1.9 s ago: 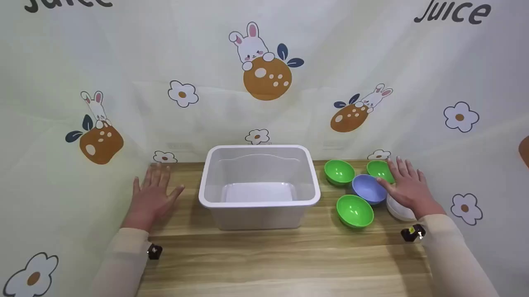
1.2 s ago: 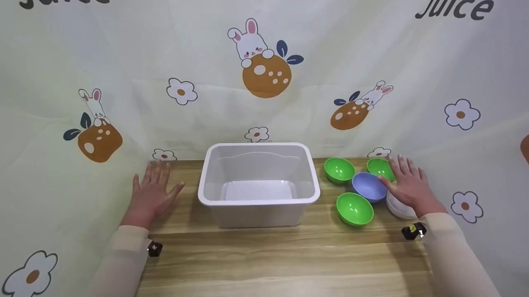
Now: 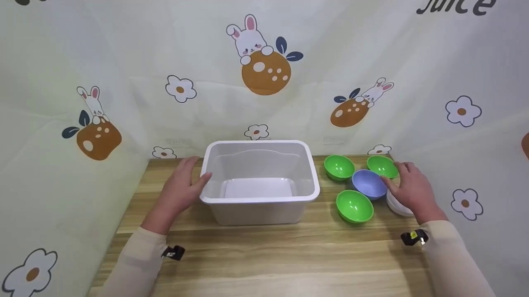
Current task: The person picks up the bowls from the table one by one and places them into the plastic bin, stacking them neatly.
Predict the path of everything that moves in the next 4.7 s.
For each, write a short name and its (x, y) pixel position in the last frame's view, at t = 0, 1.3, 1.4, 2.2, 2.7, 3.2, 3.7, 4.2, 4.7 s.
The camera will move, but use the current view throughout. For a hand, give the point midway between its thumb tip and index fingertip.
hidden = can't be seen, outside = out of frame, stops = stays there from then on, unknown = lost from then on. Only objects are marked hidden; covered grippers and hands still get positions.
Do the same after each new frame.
white bowl: (401, 203) (401, 203) (401, 203) (401, 203) (401, 203) (401, 203) (401, 199) (400, 198) (405, 192)
left hand: (202, 168) (218, 177) unknown
right hand: (385, 173) (386, 175) (386, 176) (394, 188) (399, 196) (401, 200) (400, 201) (399, 200) (402, 194)

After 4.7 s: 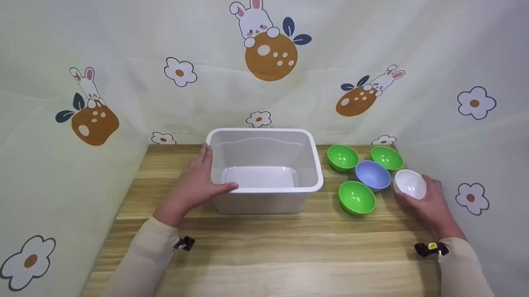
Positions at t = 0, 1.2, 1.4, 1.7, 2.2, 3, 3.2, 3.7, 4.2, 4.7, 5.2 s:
white bowl: (410, 185) (398, 170) (393, 166) (385, 158) (368, 148) (335, 137) (326, 136) (309, 133) (285, 132) (267, 132) (251, 133)
right hand: (406, 186) (394, 171) (389, 167) (381, 160) (364, 150) (330, 138) (322, 138) (304, 137) (282, 136) (263, 136) (248, 137)

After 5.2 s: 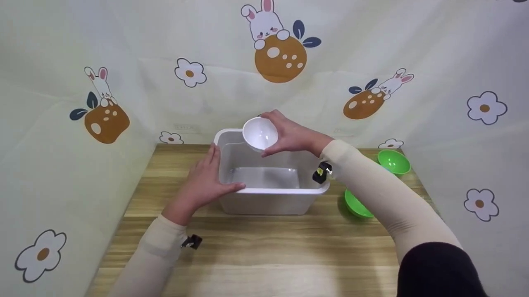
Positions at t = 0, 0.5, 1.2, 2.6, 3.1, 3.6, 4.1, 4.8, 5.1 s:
white bowl: (260, 134) (248, 144) (243, 161) (240, 173) stops
right hand: (256, 138) (245, 149) (241, 167) (244, 178) (242, 178) (242, 176) (246, 174) (262, 143) (289, 138)

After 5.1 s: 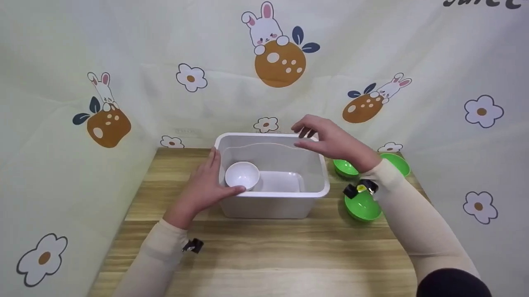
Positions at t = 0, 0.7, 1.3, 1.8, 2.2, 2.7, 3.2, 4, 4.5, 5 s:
green bowl: (363, 204) (363, 204) (363, 204) (363, 204) (363, 204) (363, 204) (362, 204) (362, 204) (359, 200) (360, 193)
right hand: (289, 142) (345, 165) (365, 187) (372, 198) (367, 202) (361, 206) (360, 207) (362, 206) (359, 204) (361, 197)

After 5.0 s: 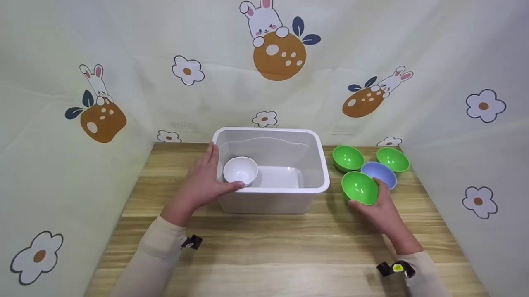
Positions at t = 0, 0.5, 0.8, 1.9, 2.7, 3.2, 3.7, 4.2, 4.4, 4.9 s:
green bowl: (360, 188) (361, 179) (363, 174) (355, 158) (343, 150) (332, 145) (324, 142) (314, 139) (310, 138) (298, 135)
right hand: (361, 192) (360, 182) (363, 177) (355, 161) (342, 153) (330, 148) (322, 146) (313, 142) (309, 141) (297, 139)

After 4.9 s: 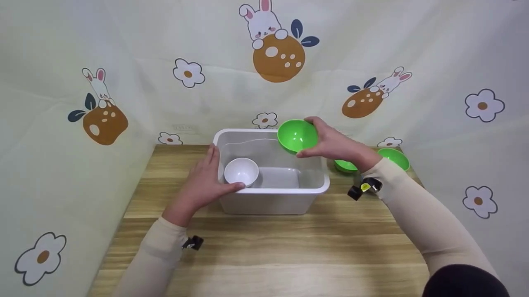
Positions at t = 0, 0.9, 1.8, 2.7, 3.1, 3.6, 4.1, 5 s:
green bowl: (298, 136) (274, 136) (254, 137) (245, 148) (243, 156) (241, 162) (239, 165) (240, 169)
right hand: (297, 140) (274, 139) (254, 141) (245, 152) (243, 160) (244, 165) (241, 168) (241, 172)

